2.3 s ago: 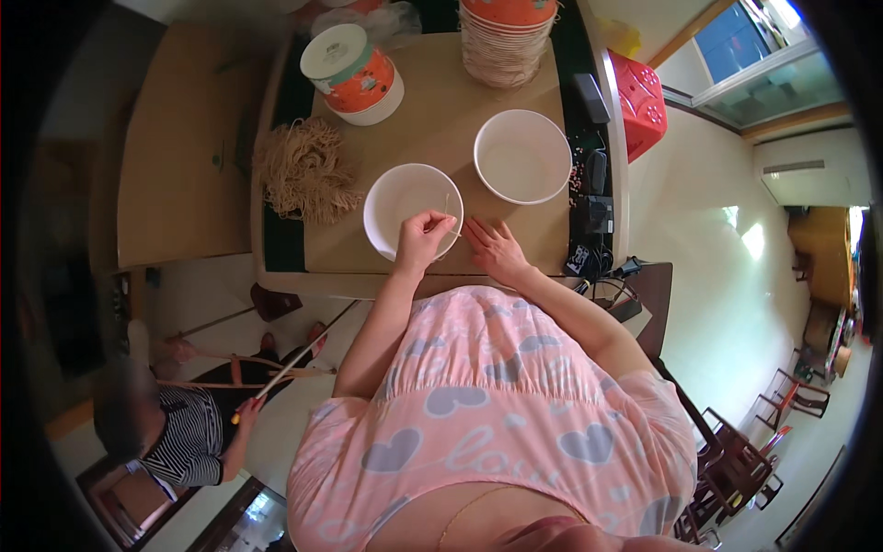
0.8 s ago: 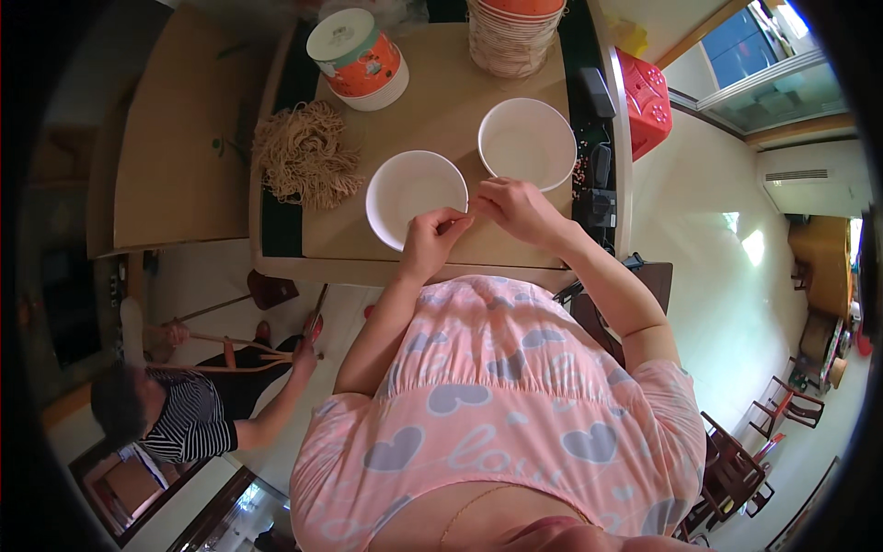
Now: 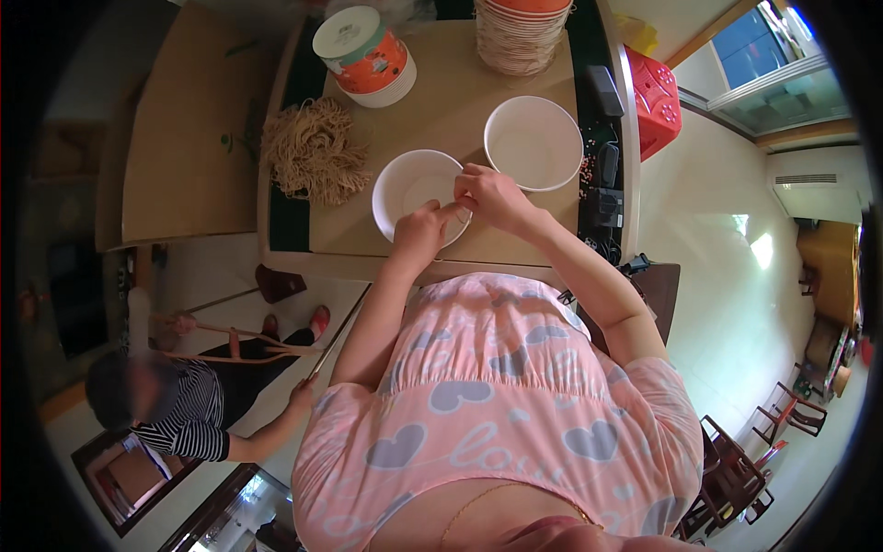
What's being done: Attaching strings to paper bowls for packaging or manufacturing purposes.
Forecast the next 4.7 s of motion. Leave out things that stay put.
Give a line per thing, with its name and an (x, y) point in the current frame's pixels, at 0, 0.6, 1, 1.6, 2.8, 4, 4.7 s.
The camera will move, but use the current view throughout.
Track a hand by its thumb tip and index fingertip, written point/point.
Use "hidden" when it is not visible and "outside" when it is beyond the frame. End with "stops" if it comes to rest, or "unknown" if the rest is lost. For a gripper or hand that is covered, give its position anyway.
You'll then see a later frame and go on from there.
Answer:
left hand: (445, 222)/(455, 218) (441, 198)/(447, 207) (442, 202)/(448, 204) (437, 205)/(444, 203) (447, 217)/(449, 216) (445, 215)/(446, 213) (442, 213)/(442, 210)
right hand: (462, 200)/(465, 195) (460, 208)/(458, 205) (462, 213)/(455, 202) (454, 208)/(457, 204) (458, 223)/(460, 216) stops

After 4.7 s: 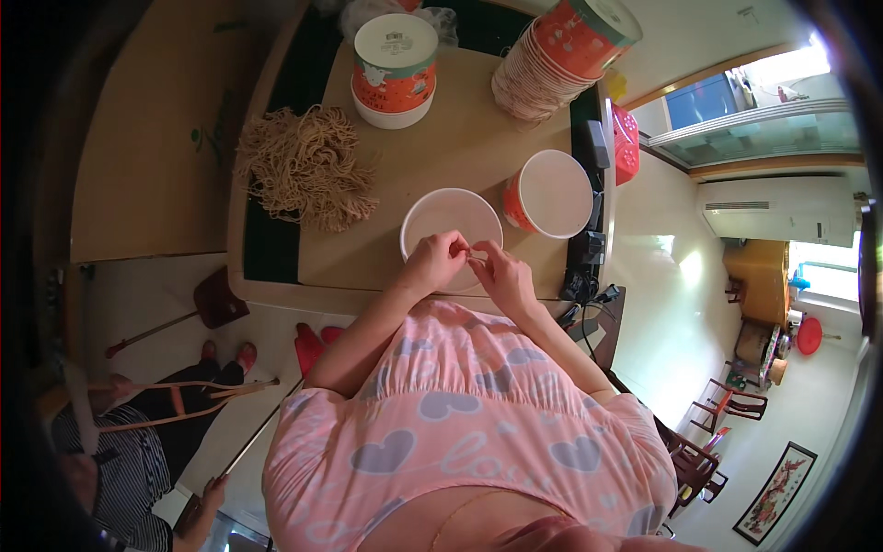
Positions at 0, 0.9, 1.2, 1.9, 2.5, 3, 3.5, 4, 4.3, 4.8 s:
orange and white paper bowl: (451, 236) (451, 236) (451, 236) (451, 236) (451, 236) (448, 231) (479, 239) (487, 236) stops
tan twine string: (470, 251) (468, 252) (470, 253) (469, 255) (493, 274) (481, 258) (438, 196) (441, 237) (429, 249) (443, 247)
left hand: (465, 252)/(463, 249) (465, 253)/(462, 251) (465, 251)/(464, 246) (458, 257)/(455, 253) (494, 287)/(489, 290) (471, 249)/(474, 254) (398, 202)/(404, 208) (444, 258)/(455, 252) (453, 278)/(458, 270) (420, 223)/(444, 224)
right hand: (477, 263)/(478, 257) (477, 259)/(478, 256) (478, 259)/(479, 257) (478, 259)/(480, 251) (490, 270)/(489, 263) (477, 271)/(489, 259) (483, 191)/(475, 181) outside outside (459, 316)/(439, 293)

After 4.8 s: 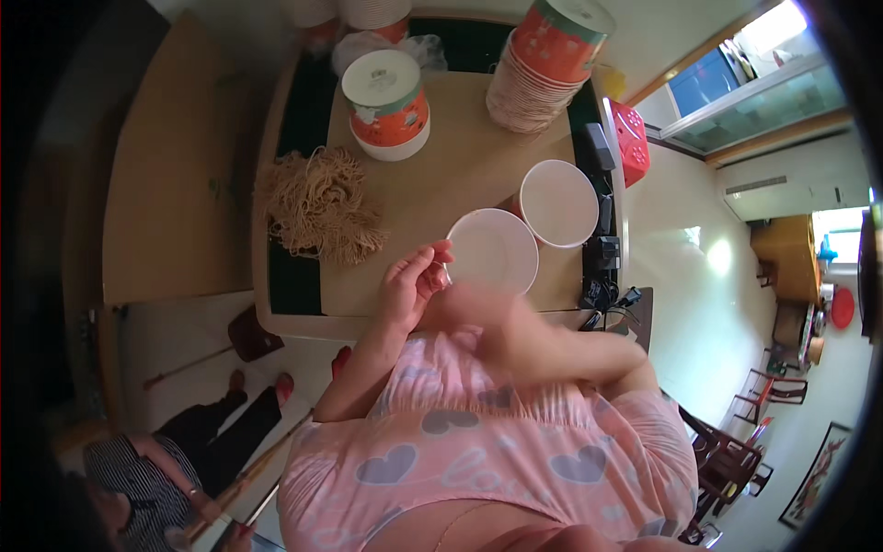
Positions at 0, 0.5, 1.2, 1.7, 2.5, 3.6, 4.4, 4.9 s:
orange and white paper bowl: (490, 253) (490, 253) (477, 249) (449, 234) (443, 197) (445, 204) (460, 238) (469, 243)
tan twine string: (447, 270) (466, 314) (509, 292) (477, 244) (485, 220) (485, 223) (493, 262) (494, 250)
left hand: (423, 250)/(446, 248) (455, 315)/(470, 315) (495, 295)/(498, 285) (454, 245)/(452, 242) (475, 219)/(474, 217) (480, 232)/(484, 222) (490, 246)/(491, 246) (493, 247)/(493, 242)
right hand: (457, 337)/(433, 316) (509, 324)/(501, 327) (523, 283)/(523, 274) (490, 247)/(487, 251) (488, 227)/(488, 227) (487, 231)/(488, 226) (499, 264)/(500, 258) (498, 260)/(501, 254)

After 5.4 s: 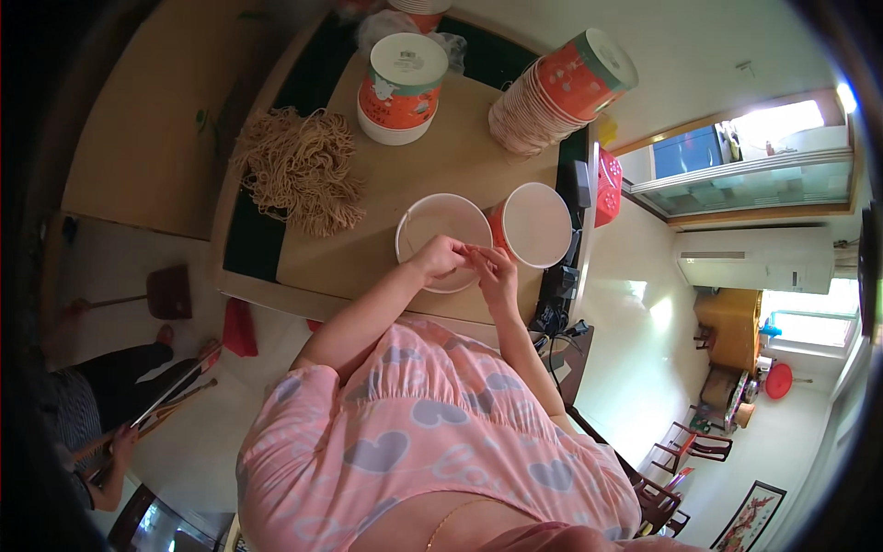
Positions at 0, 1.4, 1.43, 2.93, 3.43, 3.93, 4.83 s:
orange and white paper bowl: (443, 243) (436, 239) (435, 240) (426, 236) (426, 234) (426, 235) (432, 240)
left hand: (472, 260)/(475, 261) (466, 266)/(466, 260) (465, 266)/(466, 261) (458, 254)/(461, 255) (458, 252)/(459, 249) (446, 254)/(444, 250) (445, 256)/(442, 254)

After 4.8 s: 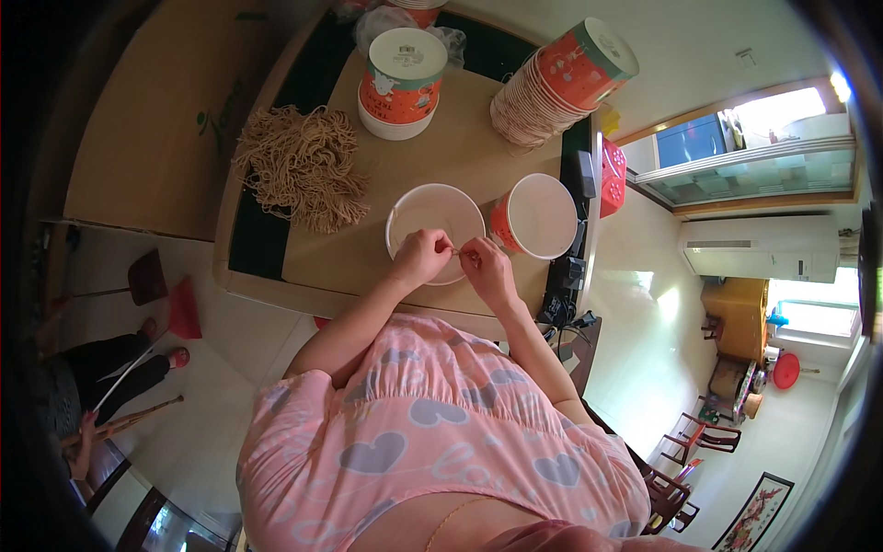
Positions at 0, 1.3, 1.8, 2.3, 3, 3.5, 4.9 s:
orange and white paper bowl: (436, 233) (437, 235) (437, 235) (437, 235) (437, 235) (437, 235) (430, 269)
tan twine string: (457, 253) (456, 251) (458, 251) (457, 251) (456, 251) (453, 249) (412, 216)
left hand: (450, 249)/(447, 247) (451, 249)/(449, 246) (452, 249)/(449, 248) (454, 250)/(452, 248) (449, 254)/(450, 247) (447, 244)/(444, 244) (396, 213)/(396, 222)
right hand: (465, 258)/(464, 249) (464, 256)/(467, 253) (466, 257)/(469, 254) (465, 257)/(467, 255) (465, 255)/(467, 252) (463, 257)/(465, 255) (477, 236)/(471, 240)

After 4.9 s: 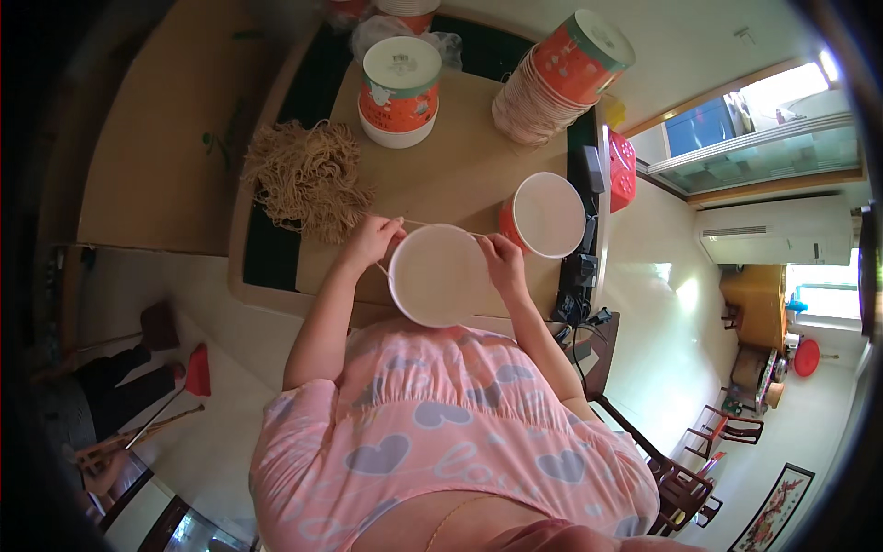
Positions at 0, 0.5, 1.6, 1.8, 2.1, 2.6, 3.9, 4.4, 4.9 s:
orange and white paper bowl: (439, 275) (432, 287) (592, 53) (581, 61) stops
tan twine string: hidden hidden hidden hidden hidden hidden hidden (398, 279) (442, 297)
left hand: (401, 221)/(403, 230) (396, 245)/(400, 249) (540, 21)/(557, 7) (518, 2)/(516, 9) (425, 84)/(430, 120) (393, 464)/(382, 447) (320, 211)/(320, 218) (414, 310)/(413, 305) (368, 323)/(364, 321)
right hand: (484, 239)/(478, 243) (470, 266)/(464, 268) (598, 105)/(591, 84) (668, 127)/(665, 121) (635, 73)/(629, 41) (595, 190)/(602, 178) (527, 235)/(523, 223) (406, 281)/(400, 296) (525, 260)/(512, 270)

